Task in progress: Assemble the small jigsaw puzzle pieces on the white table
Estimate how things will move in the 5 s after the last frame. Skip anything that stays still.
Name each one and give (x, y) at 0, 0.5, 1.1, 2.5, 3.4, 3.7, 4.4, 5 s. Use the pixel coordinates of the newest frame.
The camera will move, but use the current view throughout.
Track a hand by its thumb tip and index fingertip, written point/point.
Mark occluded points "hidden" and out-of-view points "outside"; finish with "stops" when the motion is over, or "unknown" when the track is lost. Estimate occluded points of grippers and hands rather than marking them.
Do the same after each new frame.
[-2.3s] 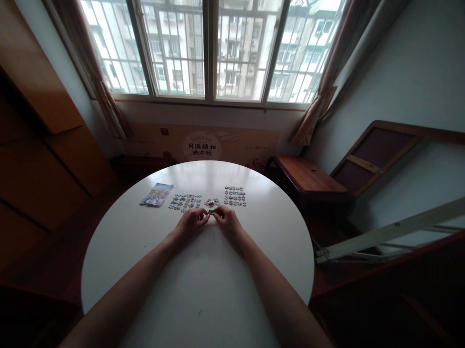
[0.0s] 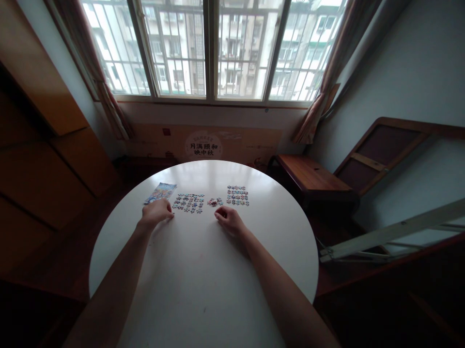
small light blue jigsaw piece: hidden hidden hidden hidden (225, 210) (218, 211) (214, 211) (214, 213)
left hand: (172, 216)/(170, 214) (172, 213)/(170, 212) (172, 212)/(171, 212) (215, 221)/(209, 227) (214, 222)/(208, 228) (212, 216)/(212, 216) stops
right hand: (216, 215)/(215, 217) (216, 215)/(215, 217) (216, 216)/(215, 217) (215, 216)/(217, 206) (222, 214)/(225, 212) (219, 213)/(216, 211) (217, 212)/(215, 206) (218, 214)/(216, 215)

